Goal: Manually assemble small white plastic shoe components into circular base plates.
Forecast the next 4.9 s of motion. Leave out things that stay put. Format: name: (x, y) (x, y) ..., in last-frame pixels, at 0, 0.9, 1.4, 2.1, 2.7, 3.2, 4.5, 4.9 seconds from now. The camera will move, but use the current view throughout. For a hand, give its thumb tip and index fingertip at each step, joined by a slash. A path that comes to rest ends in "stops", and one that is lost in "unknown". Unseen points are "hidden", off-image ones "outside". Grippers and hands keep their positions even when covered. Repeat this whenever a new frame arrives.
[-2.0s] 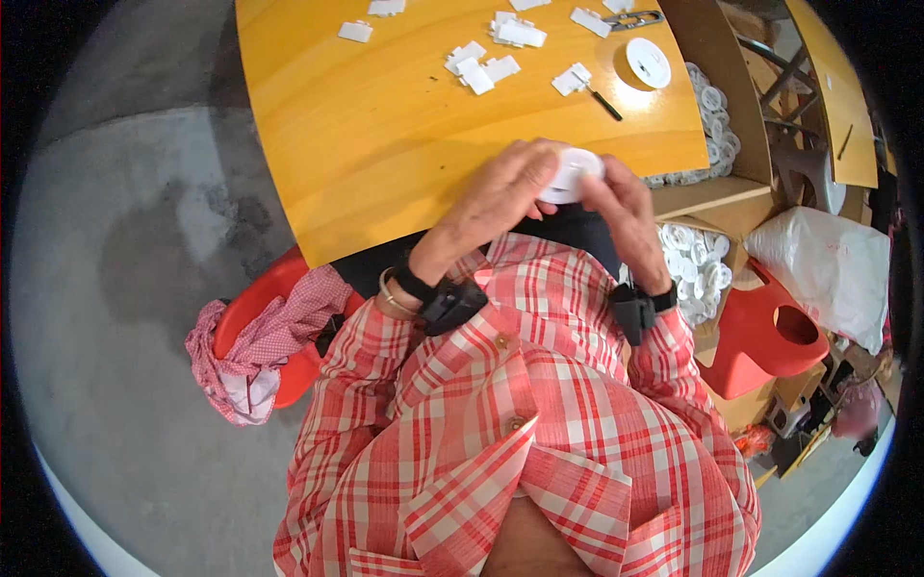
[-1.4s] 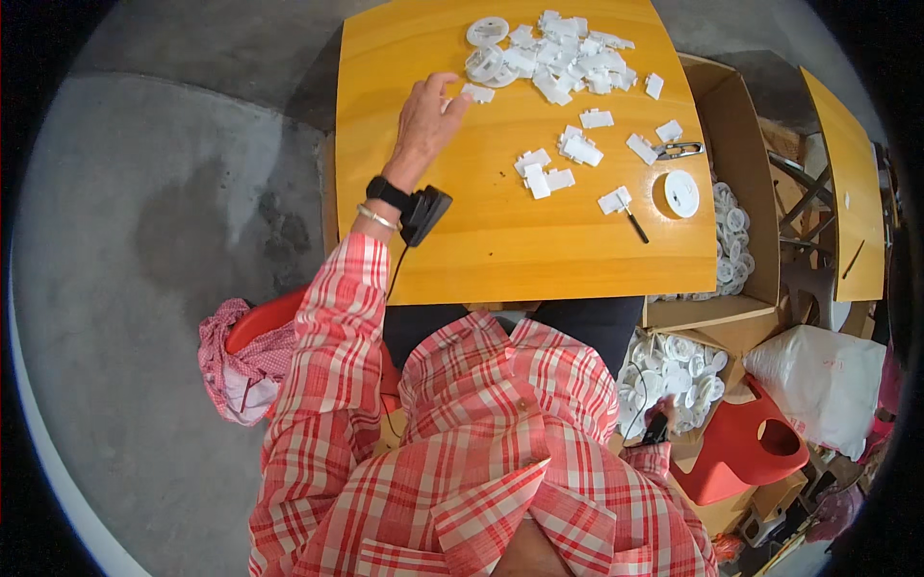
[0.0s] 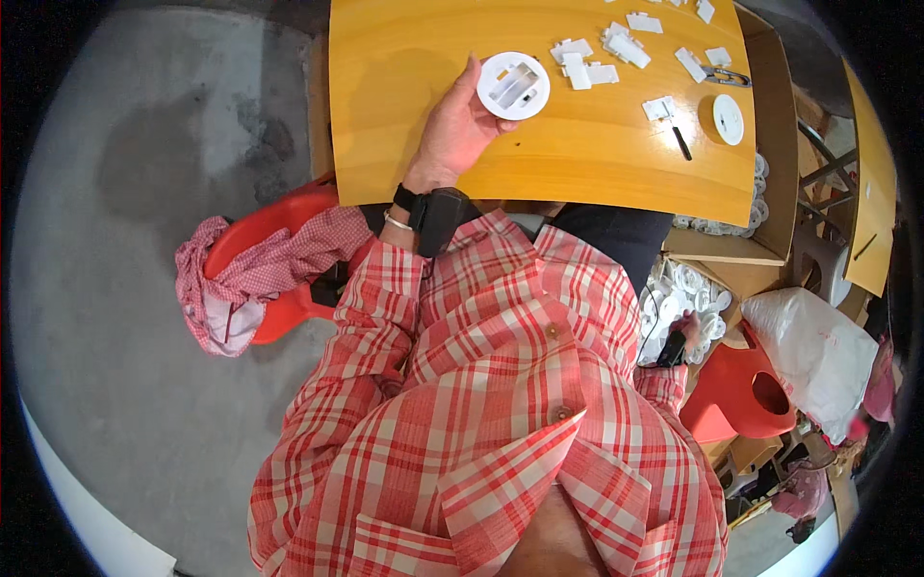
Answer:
white round base plate: (513, 85) (508, 92) (508, 93) (531, 106) (531, 103) (553, 129) (542, 115) (543, 115)
small white rectangular cover: (576, 71) (590, 68) (585, 80) (614, 137) (618, 145) (554, 129) (542, 112) (543, 113)
left hand: (463, 60)/(500, 66) (455, 75)/(500, 72) (457, 77)/(498, 74) (501, 115)/(521, 75) (524, 119)/(533, 85) (529, 139)/(552, 121) (506, 114)/(535, 87) (508, 114)/(533, 87)
right hand: (694, 311)/(686, 312) (590, 85)/(593, 59) (580, 90)/(581, 67) (612, 129)/(615, 117) (628, 141)/(637, 139) (578, 119)/(581, 113) (562, 114)/(575, 110) (561, 113)/(575, 113)

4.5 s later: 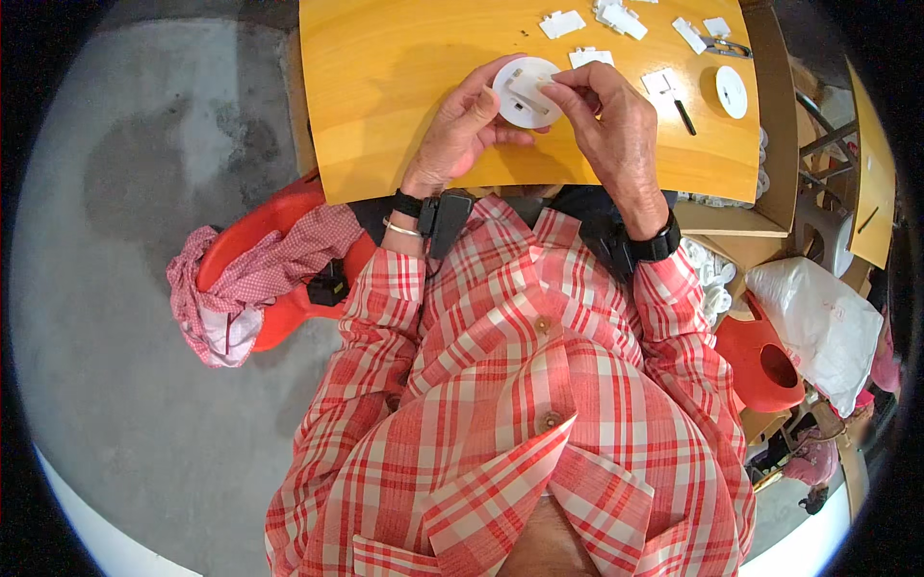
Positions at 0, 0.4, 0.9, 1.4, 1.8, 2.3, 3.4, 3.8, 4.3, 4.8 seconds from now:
white round base plate: (528, 92) (529, 93) (531, 93) (531, 94) (529, 99) (534, 94) (542, 107) (540, 111) (538, 114) (546, 112)
small white rectangular cover: (528, 89) (529, 90) (531, 88) (529, 88) (530, 95) (536, 93) (543, 104) (541, 106) (540, 111) (548, 107)
left hand: (489, 94)/(519, 64) (491, 94)/(518, 63) (494, 94)/(518, 62) (493, 95)/(520, 63) (507, 101)/(517, 70) (524, 97)/(516, 69) (553, 114)/(546, 85) (548, 100)/(543, 87) (544, 100)/(535, 87) (550, 108)/(545, 86)
right hand: (550, 90)/(565, 86) (549, 89)/(564, 88) (547, 89)/(562, 88) (544, 94)/(559, 88) (546, 103)/(556, 87) (543, 106)/(559, 85) (568, 95)/(562, 97) (559, 117)/(560, 100) (555, 124)/(558, 107) (565, 122)/(559, 99)

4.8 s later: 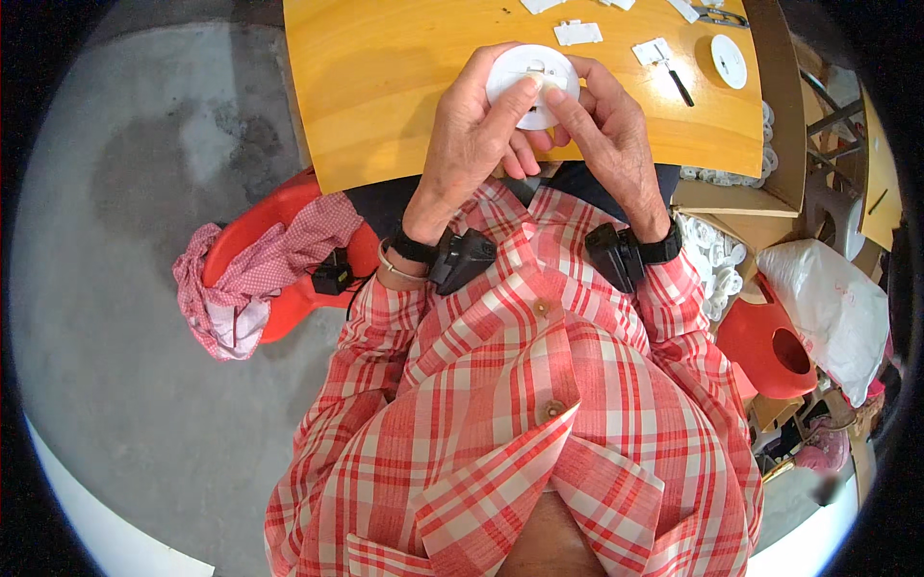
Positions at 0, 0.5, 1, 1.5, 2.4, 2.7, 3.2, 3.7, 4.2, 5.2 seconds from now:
white round base plate: (533, 85) (536, 87) (531, 87) (519, 93) (500, 97) (511, 91) (519, 88) (519, 89) (521, 91) (499, 90)
small white rectangular cover: (534, 81) (538, 84) (533, 87) (522, 93) (501, 94) (514, 89) (523, 88) (523, 89) (526, 91) (501, 88)
small black-handled screwdriver: (676, 81) (676, 81) (676, 81) (676, 81) (676, 81) (674, 74) (638, 93) (579, 108) (578, 105) (619, 102)
left hand: (534, 80)/(530, 60) (537, 95)/(527, 64) (537, 93)/(521, 61) (534, 100)/(527, 68) (520, 96)/(511, 71) (527, 96)/(513, 75) (520, 92)/(522, 68) (523, 95)/(527, 68) (525, 97)/(529, 70) (510, 82)/(506, 74)
right hand: (553, 94)/(547, 72) (555, 99)/(554, 73) (553, 106)/(545, 57) (546, 119)/(535, 54) (624, 95)/(629, 67) (673, 77)/(689, 78) (644, 106)/(645, 82) (586, 127)/(592, 110) (584, 124)/(588, 105) (619, 105)/(623, 102)

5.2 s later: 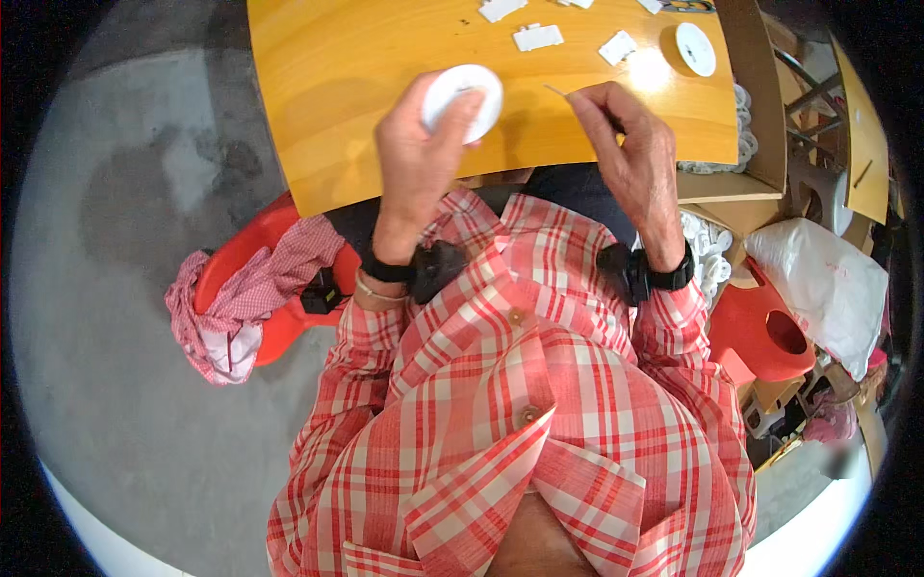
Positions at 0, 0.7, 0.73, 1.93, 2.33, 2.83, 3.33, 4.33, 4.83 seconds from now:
white round base plate: (462, 102) (494, 109) (496, 105) (527, 99) (536, 104) (555, 113) (676, 132) hidden hidden
white round base plate: hidden hidden hidden hidden hidden outside outside outside (441, 49)
small white rectangular cover: (463, 101) (494, 103) (496, 100) (530, 95) (538, 100) (557, 109) (676, 129) hidden hidden
small black-handled screwdriver: (580, 104) (653, 68) (647, 66) stops
left hand: (472, 94)/(469, 86) (451, 71)/(491, 87) (447, 66)/(494, 83) (530, 84)/(531, 78) (531, 100)/(517, 75) (539, 105)/(545, 83) (480, 25)/(465, 14) outside (401, 49)/(452, 38)
right hand: (584, 106)/(588, 102) (643, 69)/(650, 63) (645, 72)/(652, 65) (547, 116)/(558, 83) (555, 107)/(557, 85) (570, 119)/(572, 103) (689, 148)/(694, 134) (658, 279)/(653, 283) (671, 273)/(665, 278)

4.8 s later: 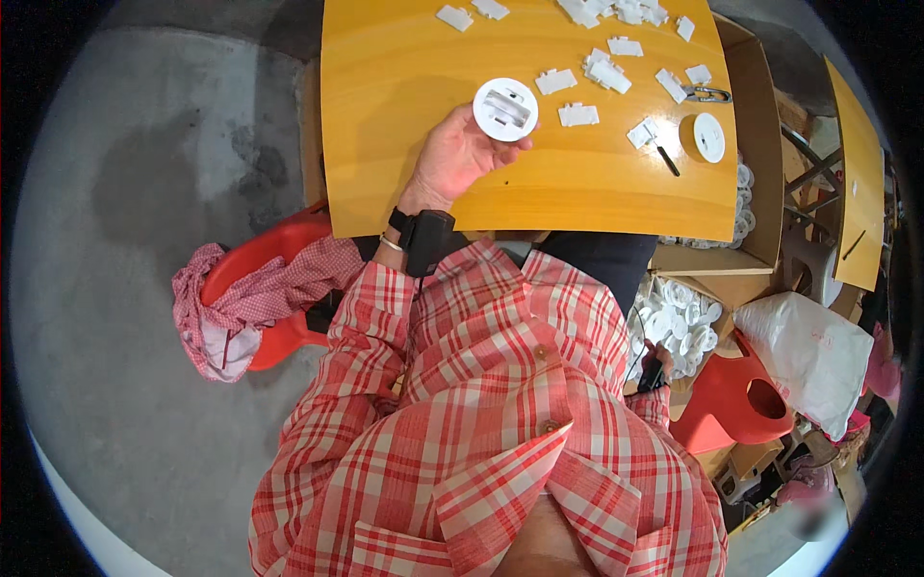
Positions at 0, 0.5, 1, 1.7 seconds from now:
white round base plate: (505, 110) (449, 132) (474, 129) (476, 135)
small white rectangular cover: hidden (524, 109) (529, 100) (552, 122)
left hand: (469, 101)/(512, 100) (409, 135)/(456, 116) (435, 130)/(474, 118) (431, 130)/(472, 118)
right hand: (661, 340)/(655, 345) (724, 236)/(729, 225) (529, 115)/(524, 92) (567, 128)/(568, 108)

